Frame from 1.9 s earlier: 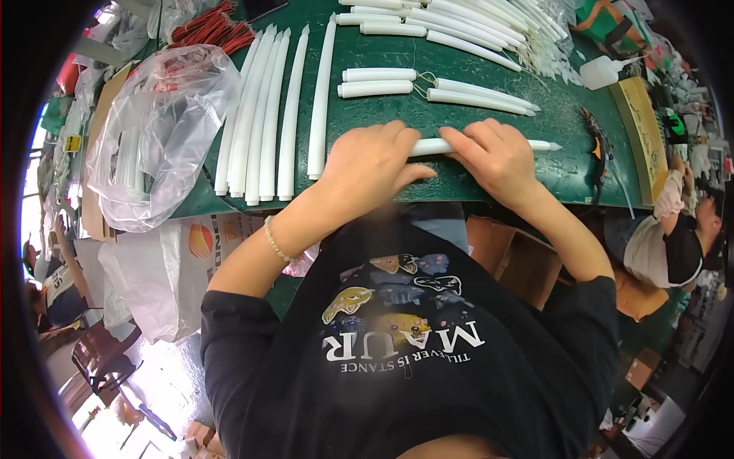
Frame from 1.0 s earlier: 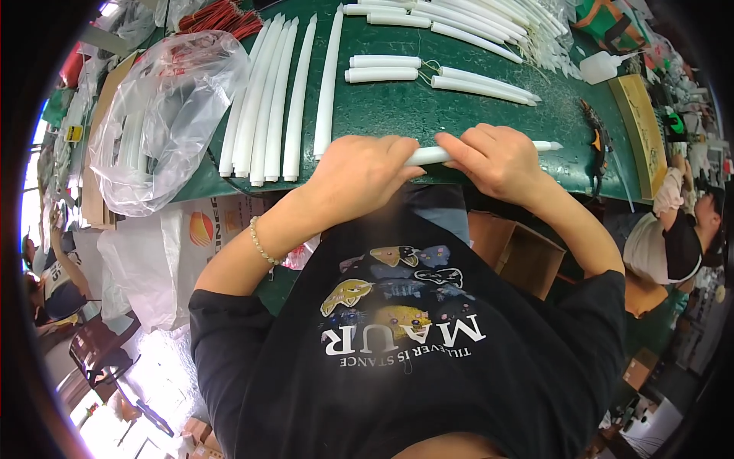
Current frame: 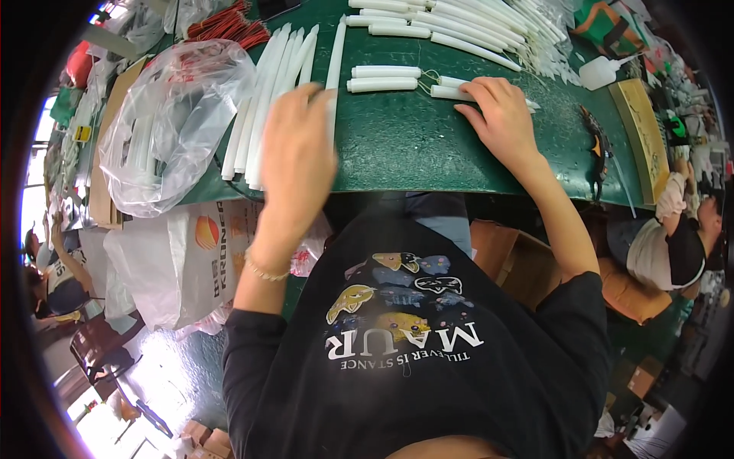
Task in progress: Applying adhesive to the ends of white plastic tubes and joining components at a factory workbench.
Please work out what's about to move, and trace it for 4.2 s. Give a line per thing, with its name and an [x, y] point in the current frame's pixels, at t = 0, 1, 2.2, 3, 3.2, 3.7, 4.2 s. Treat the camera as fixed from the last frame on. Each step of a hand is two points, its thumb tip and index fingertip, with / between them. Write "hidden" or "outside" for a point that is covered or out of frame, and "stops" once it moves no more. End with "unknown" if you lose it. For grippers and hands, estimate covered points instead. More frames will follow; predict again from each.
white plastic taper candle: [436, 91] [441, 127] [447, 138] [449, 143] [449, 145] [444, 143] [444, 141]
left hand: [315, 116]/[324, 89] [418, 138]/[420, 113] [428, 148]/[428, 127] [429, 153]/[434, 133] [425, 154]/[431, 134] [419, 153]/[424, 135] [425, 154]/[416, 145]
right hand: [463, 105]/[466, 88] [458, 137]/[457, 122] [465, 144]/[456, 137] [466, 151]/[458, 144] [466, 152]/[458, 144] [462, 152]/[455, 145] [458, 153]/[456, 137]

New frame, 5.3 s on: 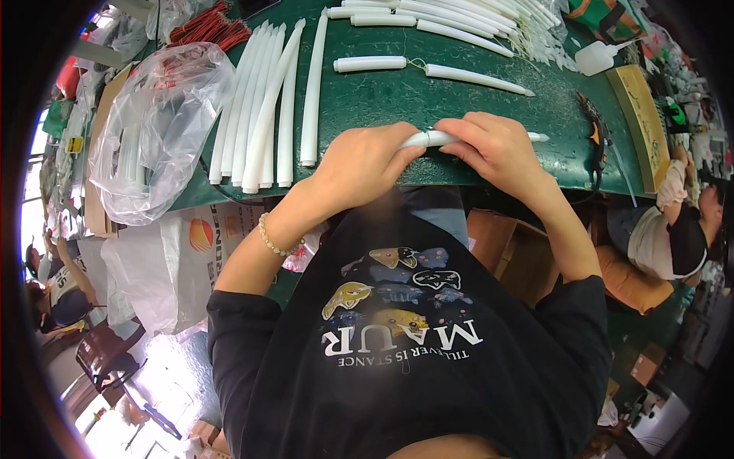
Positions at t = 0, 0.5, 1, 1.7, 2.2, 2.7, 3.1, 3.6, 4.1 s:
white plastic taper candle: [434, 138] [435, 147] [426, 146] [233, 114] hidden hidden hidden hidden hidden
white plastic taper candle: [431, 70] [431, 70] [431, 70] [432, 69] [427, 74] [432, 85] stops
left hand: [418, 150]/[409, 142] [417, 160]/[409, 148] [404, 160]/[389, 150] [230, 143]/[227, 114] [391, 71]/[390, 66] [395, 91]/[401, 71] [422, 105]/[414, 87] [425, 90]/[423, 85] [391, 96]/[387, 75]
right hand: [451, 149]/[444, 127] [448, 156]/[440, 134] [440, 153]/[429, 130] [458, 81]/[457, 57] [440, 80]/[444, 67] [446, 92]/[447, 79] stops

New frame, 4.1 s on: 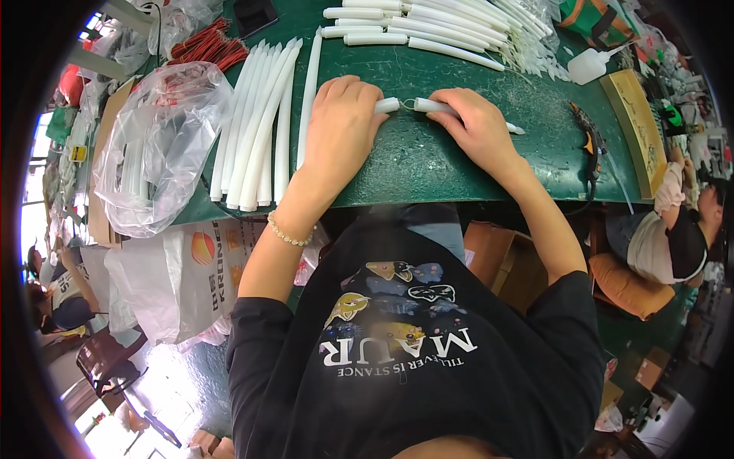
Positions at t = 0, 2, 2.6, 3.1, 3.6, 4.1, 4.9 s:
white plastic taper candle: [419, 104] [436, 145] [434, 147] [438, 149] [437, 149] [434, 157] [434, 158]
left hand: [383, 114]/[378, 94] [416, 155]/[416, 135] [414, 157]/[419, 133] [414, 168]/[429, 138] [415, 172]/[426, 142] [410, 173]/[416, 150] [414, 173]/[413, 154]
right hand: [433, 114]/[435, 97] [454, 154]/[447, 143] [452, 158]/[445, 146] [453, 158]/[443, 145] [453, 159]/[442, 150] [451, 164]/[444, 158] [451, 168]/[442, 149]

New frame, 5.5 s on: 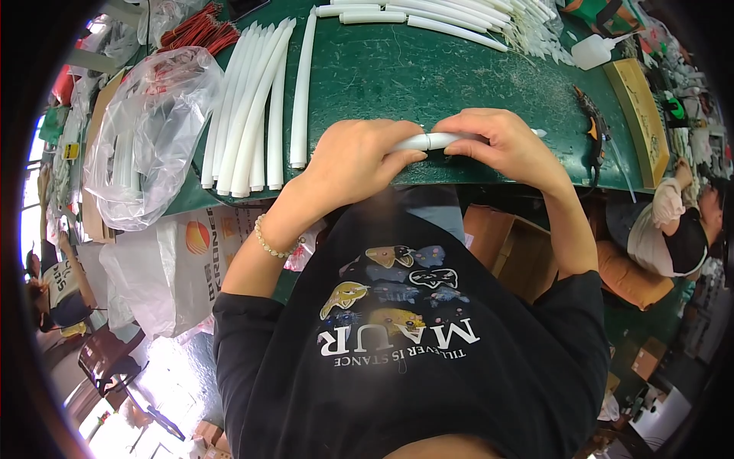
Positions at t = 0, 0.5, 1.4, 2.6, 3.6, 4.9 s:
white plastic taper candle: [434, 141] [428, 136] [426, 144] [223, 126] hidden hidden
bunch of white taper candles: [245, 106] [245, 106] [245, 106] [244, 110] outside [47, 257]
left hand: [416, 154]/[414, 139] [415, 151]/[402, 140] [417, 158]/[398, 147] [230, 148]/[218, 131] [224, 27]/[208, 17] unknown
right hand: [451, 148]/[439, 130] [445, 147]/[435, 125] [441, 155]/[432, 133] [310, 71]/[294, 39] [228, 48]/outside [143, 226]/[56, 163]

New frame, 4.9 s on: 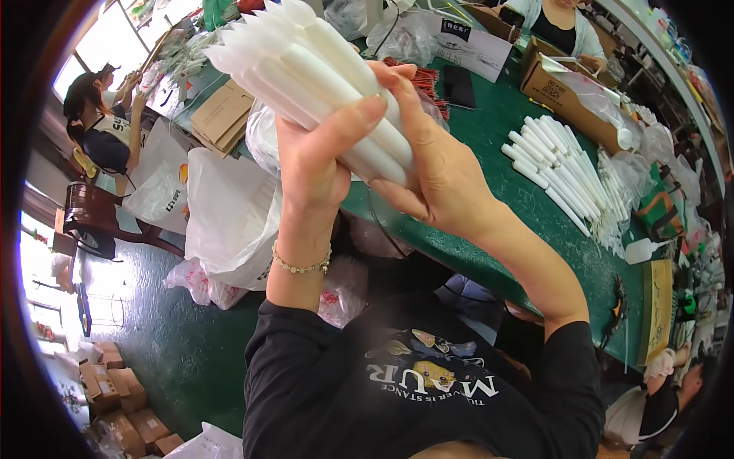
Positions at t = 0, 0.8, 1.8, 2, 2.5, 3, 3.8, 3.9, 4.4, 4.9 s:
bunch of white taper candles: [327, 98] [338, 93] [309, 122] [307, 113] [298, 115] [316, 116] stops
clear plastic bag: [270, 138] [340, 128] [326, 116] [328, 109] [311, 113] [343, 115] stops
pair of two-piece white candles: [547, 184] [547, 184] [547, 184] [547, 184] [547, 184] [549, 185] [565, 210] stops
pair of two-piece white candles: hidden hidden [546, 166] [546, 166] [546, 166] [546, 166] [549, 174] [549, 177] [555, 184] [560, 203]
left hand: [380, 101]/[378, 59] [362, 94]/[355, 80] [330, 98]/[328, 75] [326, 107]/[330, 81] [314, 91]/[317, 74] [516, 175]/[517, 155] [507, 154]/[516, 143] [505, 163]/[511, 152] [510, 176]/[517, 161] [511, 188]/[515, 180]
right hand: [372, 185]/[399, 76] [415, 90]/[408, 95] [406, 81]/[400, 82] [408, 91]/[400, 85] [515, 198]/[515, 188] [555, 210]/[568, 201] [558, 206]/[566, 196] [557, 205]/[565, 195] [554, 200]/[564, 201] [554, 211]/[560, 218]

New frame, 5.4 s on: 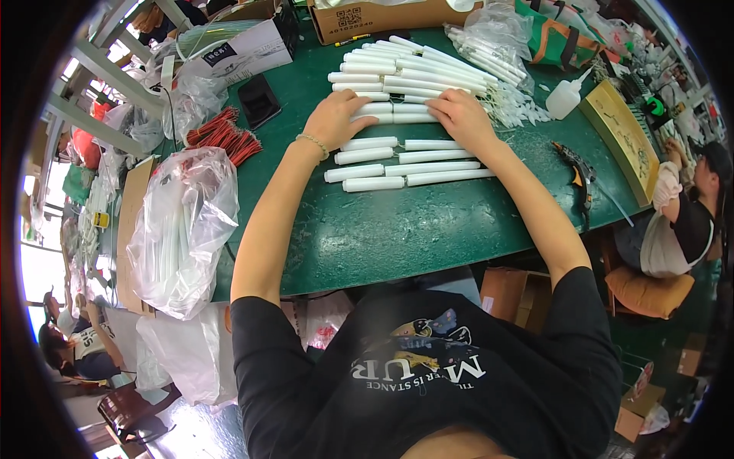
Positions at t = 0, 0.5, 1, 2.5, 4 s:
pair of two-piece white candles: [393, 114] [400, 151] [401, 159] stops
pair of two-piece white candles: [384, 86] [384, 86] [389, 108] [385, 140] [385, 140]
white plastic taper candle: hidden [384, 86] [384, 86] [400, 118] [398, 116]
left hand: [368, 114]/[365, 100] [373, 137]/[370, 134] [375, 114]/[361, 97] [351, 124]/[346, 106] [333, 127]/[329, 115]
right hand: [433, 112]/[430, 105] [438, 136]/[440, 131] [433, 110]/[441, 104] [448, 126]/[438, 112] [483, 157]/[485, 119]

